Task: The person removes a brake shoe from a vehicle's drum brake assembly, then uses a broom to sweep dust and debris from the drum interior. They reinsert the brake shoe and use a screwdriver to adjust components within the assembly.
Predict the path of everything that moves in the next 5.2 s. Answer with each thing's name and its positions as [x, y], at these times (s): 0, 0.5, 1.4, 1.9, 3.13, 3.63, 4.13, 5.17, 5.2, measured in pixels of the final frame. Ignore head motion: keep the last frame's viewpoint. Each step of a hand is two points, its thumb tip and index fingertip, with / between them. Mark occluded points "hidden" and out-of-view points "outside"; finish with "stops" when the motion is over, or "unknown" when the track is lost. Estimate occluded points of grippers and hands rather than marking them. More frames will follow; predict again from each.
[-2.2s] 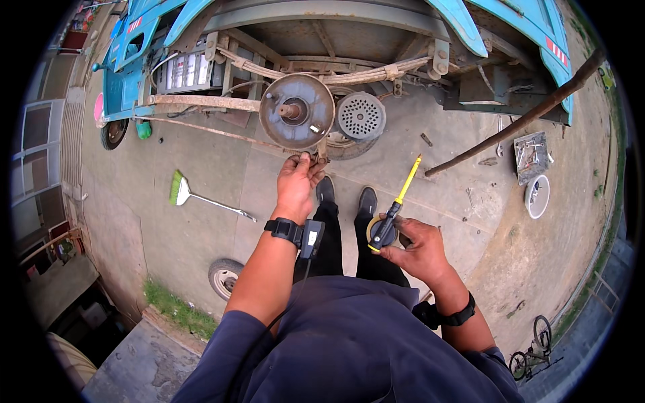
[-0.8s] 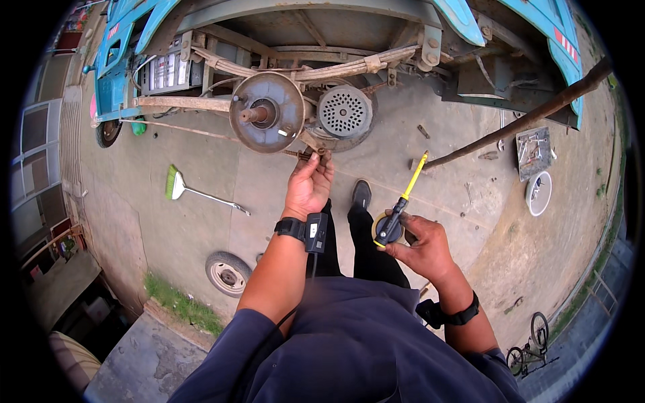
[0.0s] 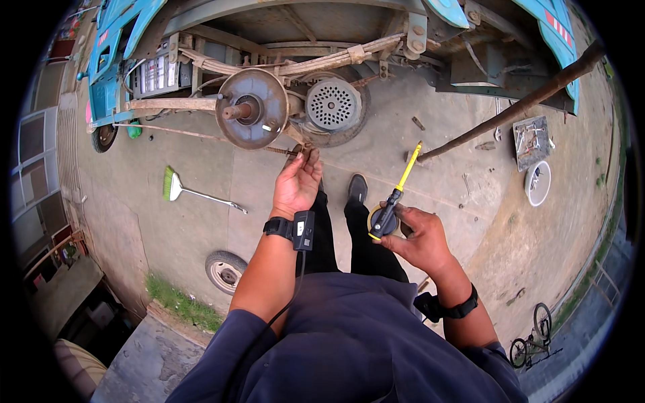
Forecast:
oil can with yellow spout: [386, 216] [384, 218] [377, 218] [377, 219] [376, 214] stops
rusty brake cam lever: [299, 138] [298, 135] [298, 135] [299, 132] [258, 151] [256, 152] [282, 146] stops
left hand: [299, 155]/[301, 146] [301, 174]/[301, 165] [302, 180]/[305, 174] [303, 140]/[309, 139] [262, 146]/[267, 143] [260, 143]/[264, 142] [279, 153]/[284, 154] stops
right hand: [381, 241]/[388, 206] [381, 244]/[383, 208] [374, 245]/[379, 210] [373, 244]/[379, 209] [371, 241]/[377, 204] [370, 242]/[375, 203] [367, 242]/[373, 203] stops

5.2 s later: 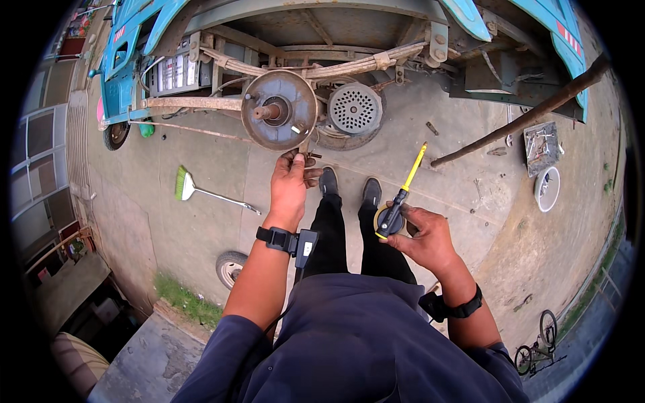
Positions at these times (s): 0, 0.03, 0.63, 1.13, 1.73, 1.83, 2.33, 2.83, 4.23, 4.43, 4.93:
oil can with yellow spout: [393, 215] [393, 215] [392, 214] [390, 215] [370, 224] [367, 225] [342, 225] [286, 220] [278, 214] [280, 206] [283, 200]
left hand: [299, 155]/[303, 155] [299, 155]/[304, 155] [297, 158]/[304, 157] [295, 164]/[301, 162] [350, 239]/[358, 209] [349, 248]/[359, 214] [347, 245]/[342, 213] [289, 235]/[288, 215] [293, 229]/[276, 194] [294, 220]/[278, 184] [295, 215]/[286, 183]
right hand: [384, 244]/[393, 205] [384, 244]/[393, 206] [388, 242]/[393, 205] [385, 242]/[394, 209] [369, 249]/[374, 220] [367, 249]/[373, 221] [347, 247]/[353, 226] [342, 238]/[346, 215] [322, 137]/[324, 133] [323, 139]/[323, 133] [324, 140]/[327, 139]

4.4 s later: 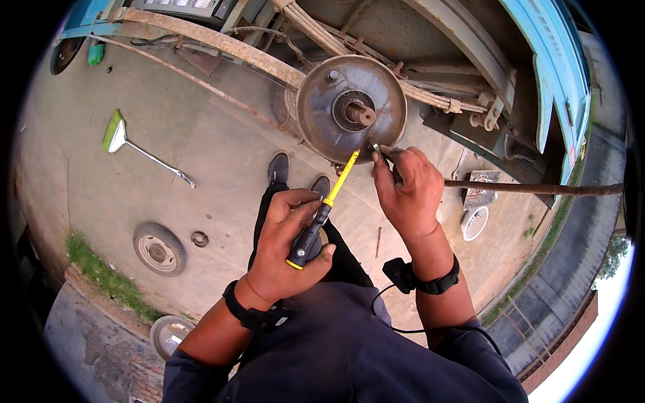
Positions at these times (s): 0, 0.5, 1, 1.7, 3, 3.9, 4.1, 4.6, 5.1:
oil can with yellow spout: [314, 229] [312, 218] [309, 218] [308, 216] [291, 200] [292, 196] [291, 193] [291, 193] [304, 231]
left hand: [327, 247]/[322, 202] [325, 240]/[324, 199] [324, 236]/[323, 197] [307, 223]/[318, 192] [288, 200]/[306, 174] [287, 197]/[307, 172] [288, 194]/[308, 170] [288, 193]/[305, 170] [311, 239]/[316, 208]
right hand: [377, 159]/[385, 156] [378, 161]/[389, 165] [378, 161]/[388, 165] [378, 162]/[386, 162] [377, 166]/[384, 162] [379, 169]/[387, 162] [373, 168]/[381, 161] [371, 171]/[380, 162] [370, 200]/[376, 183]

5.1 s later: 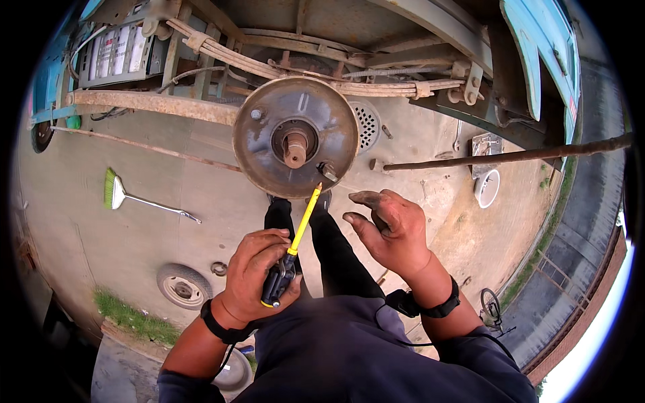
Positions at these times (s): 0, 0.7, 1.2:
oil can with yellow spout: [283, 270] [370, 262] [366, 255]
left hand: [295, 273]/[287, 249] [395, 285]/[368, 230] [386, 286]/[365, 232]
right hand: [347, 220]/[351, 200] [362, 278]/[364, 232] [355, 266]/[357, 230]

